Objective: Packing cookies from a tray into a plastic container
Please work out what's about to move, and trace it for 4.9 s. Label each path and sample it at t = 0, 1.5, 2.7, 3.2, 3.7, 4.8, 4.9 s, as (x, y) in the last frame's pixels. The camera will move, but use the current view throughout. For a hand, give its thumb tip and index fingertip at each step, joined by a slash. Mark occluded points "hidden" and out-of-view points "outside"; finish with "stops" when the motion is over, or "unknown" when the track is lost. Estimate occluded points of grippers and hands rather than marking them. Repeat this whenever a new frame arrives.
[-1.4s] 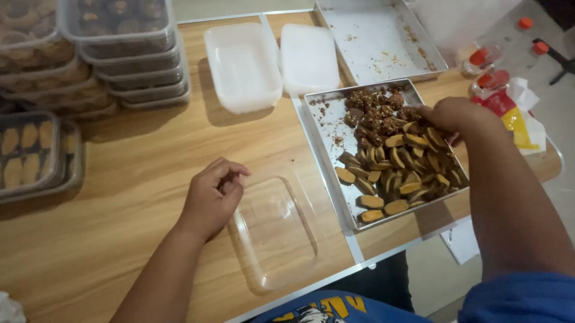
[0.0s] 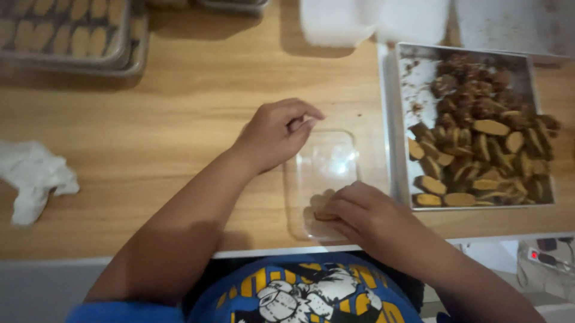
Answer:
oval yellow-topped cookie: hidden hidden (356, 162) (317, 175) (307, 191) stops
left hand: (309, 123)/(321, 119) (297, 123)/(311, 121) (298, 119)/(312, 117) (296, 116)/(311, 113) (297, 116)/(310, 113) (296, 123)/(305, 118) (297, 122)/(306, 116)
right hand: (327, 222)/(324, 213) (318, 208)/(315, 186) (355, 176)/(356, 159) (338, 184)/(325, 176) (337, 196)/(316, 184) (325, 179)/(316, 166) (322, 178)/(314, 165)

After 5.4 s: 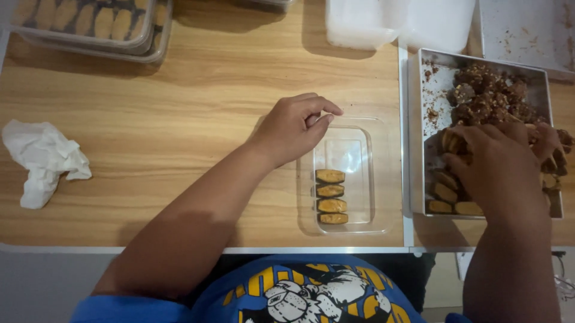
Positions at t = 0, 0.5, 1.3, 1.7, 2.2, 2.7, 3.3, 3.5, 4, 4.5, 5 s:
oval yellow-topped cookie: (454, 142) (330, 162) stops
oval yellow-topped cookie: hidden hidden hidden (364, 151) (332, 152) stops
oval yellow-topped cookie: hidden hidden hidden hidden hidden (443, 138) (427, 120) (358, 136) (336, 135) stops
right hand: (450, 159)/(458, 127) (350, 178)/(325, 165) (462, 145)/(468, 139) (359, 166)/(361, 153) (395, 135)/(374, 121) (461, 148)/(443, 133) (426, 133)/(424, 111) (360, 148)/(355, 132) (358, 142)/(348, 135) (349, 146)/(344, 142) (349, 147)/(340, 140)

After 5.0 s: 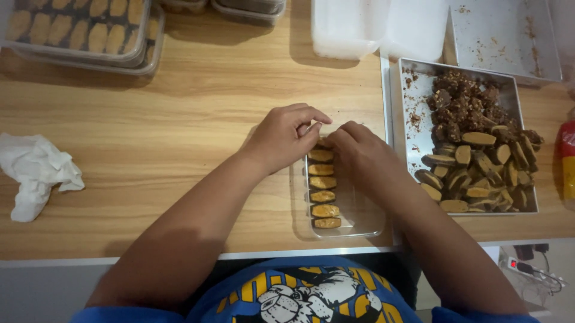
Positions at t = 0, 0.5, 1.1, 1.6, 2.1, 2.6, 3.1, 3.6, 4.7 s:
oval yellow-topped cookie: hidden hidden (392, 181) (352, 213) (355, 219) stops
oval yellow-topped cookie: hidden hidden hidden hidden hidden (436, 163) (358, 198) (352, 207) (352, 207)
right hand: (337, 151)/(329, 144) (431, 173)/(436, 168) (408, 190)/(403, 177) (353, 219)/(354, 212) (367, 214)/(367, 221) (431, 160)/(433, 156) (367, 201)/(367, 183) (367, 216)/(355, 208) (472, 142)/(472, 147)

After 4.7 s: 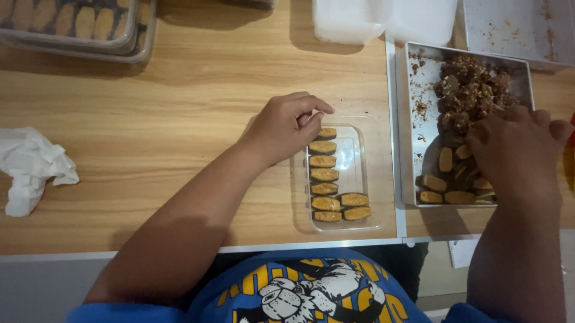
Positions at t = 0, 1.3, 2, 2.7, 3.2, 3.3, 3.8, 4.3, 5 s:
oval yellow-topped cookie: hidden hidden hidden (443, 158) (386, 171) (364, 170) (352, 168) (352, 172) (353, 174)
right hand: (481, 132)/(480, 137) (445, 144)/(435, 133) (456, 163)/(458, 148) (448, 162)/(448, 149) (397, 187)/(384, 167) (379, 190)/(369, 175) (388, 177)/(353, 167) (367, 185)/(352, 176) (435, 170)/(432, 167)

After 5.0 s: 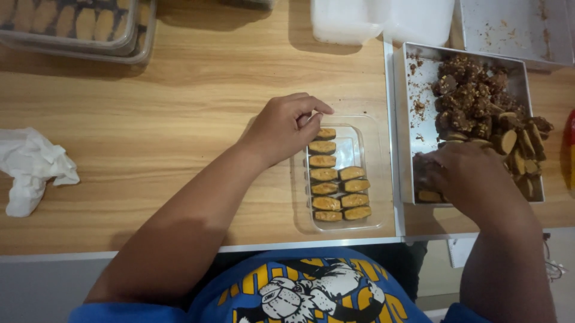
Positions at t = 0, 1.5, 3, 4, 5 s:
oval yellow-topped cookie: hidden (432, 187) (351, 147) stops
oval yellow-topped cookie: hidden hidden hidden (411, 148) (346, 133)
right hand: (432, 169)/(430, 166) (423, 196)/(412, 180) (366, 154)/(365, 141) (414, 159)/(412, 144) (356, 132)/(352, 130)

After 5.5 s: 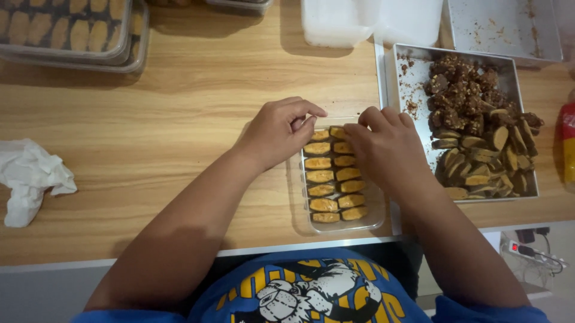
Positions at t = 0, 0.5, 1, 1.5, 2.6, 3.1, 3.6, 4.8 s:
oval yellow-topped cookie: hidden hidden (501, 133) (330, 215) stops
oval yellow-topped cookie: hidden hidden hidden hidden (448, 142) (411, 145) (330, 199) (325, 206)
right hand: (349, 133)/(345, 130) (376, 124)/(370, 121) (487, 138)/(503, 139) (355, 223)/(341, 207) (449, 152)/(452, 135) (405, 152)/(409, 140) (334, 200)/(323, 184) (433, 142)/(448, 133)

